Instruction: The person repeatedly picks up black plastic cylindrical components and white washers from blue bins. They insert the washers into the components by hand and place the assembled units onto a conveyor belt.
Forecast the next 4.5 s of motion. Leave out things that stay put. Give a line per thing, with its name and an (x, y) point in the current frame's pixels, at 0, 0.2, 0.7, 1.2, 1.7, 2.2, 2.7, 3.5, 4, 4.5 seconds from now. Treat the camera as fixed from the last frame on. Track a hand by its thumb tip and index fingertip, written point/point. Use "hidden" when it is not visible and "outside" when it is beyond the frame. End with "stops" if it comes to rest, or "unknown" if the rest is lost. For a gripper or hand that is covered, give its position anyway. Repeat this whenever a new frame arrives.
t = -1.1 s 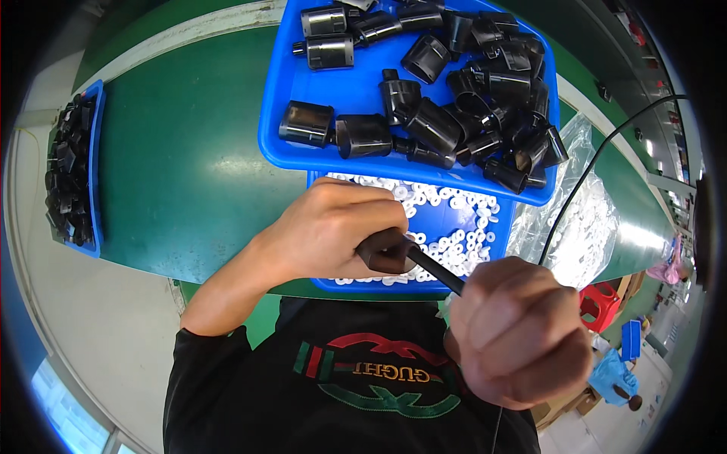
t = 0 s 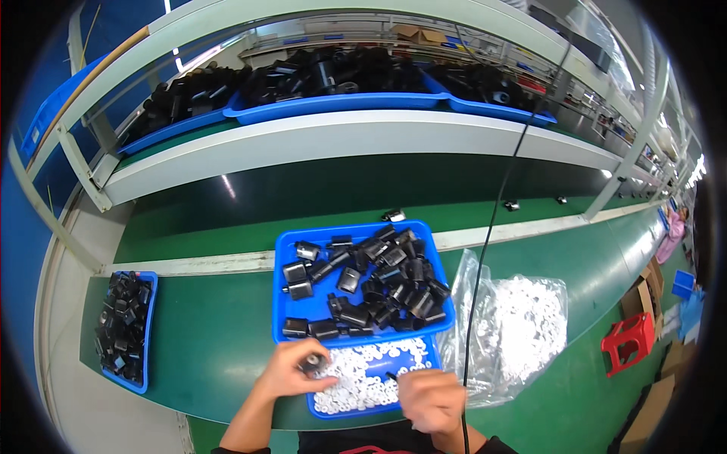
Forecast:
black plastic cylindrical component: (312, 363) (290, 380) outside outside (419, 446) (293, 188) (340, 206) (382, 180) stops
thin black rod tool: (398, 381) (418, 377) (423, 376) (423, 376) (419, 378) (415, 383) (411, 387) (537, 278) (582, 215) (543, 155)
left hand: (333, 377)/(327, 363) (318, 355)/(306, 348) (307, 397)/(306, 391) (303, 405)/(285, 396) (425, 414)/(427, 420) (280, 210)/(267, 200) (321, 222)/(318, 208) (232, 380)/(230, 377) (230, 374)/(228, 371) (231, 373)/(227, 368)
right hand: (403, 389)/(402, 396) (387, 404)/(384, 405) (385, 392)/(383, 397) (384, 393)/(382, 396) (381, 405)/(380, 402) (377, 416)/(373, 411) (369, 414)/(369, 408) (501, 298)/(492, 307) (556, 173)/(556, 188) (535, 117)/(531, 123)

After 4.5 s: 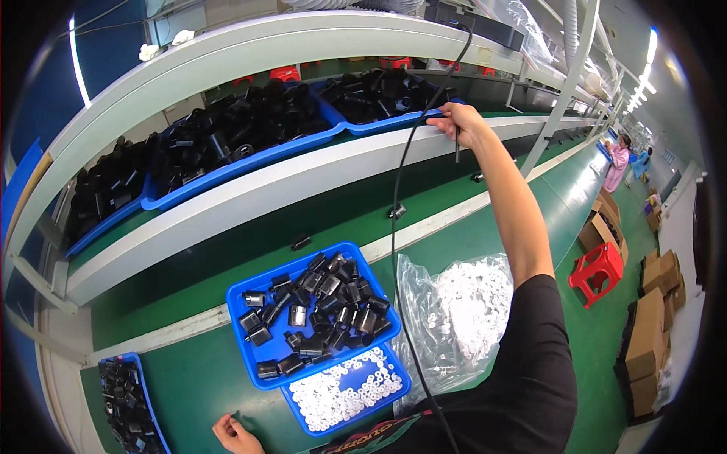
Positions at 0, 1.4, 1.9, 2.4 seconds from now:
thin black rod tool: (458, 143) (473, 179) (465, 184) (476, 197)
blue tray of black components: (386, 102) (429, 121) (446, 128) (476, 144)
right hand: (443, 107)/(441, 113) (482, 132)/(465, 144) (480, 140)/(465, 148) (500, 159)/(490, 163)

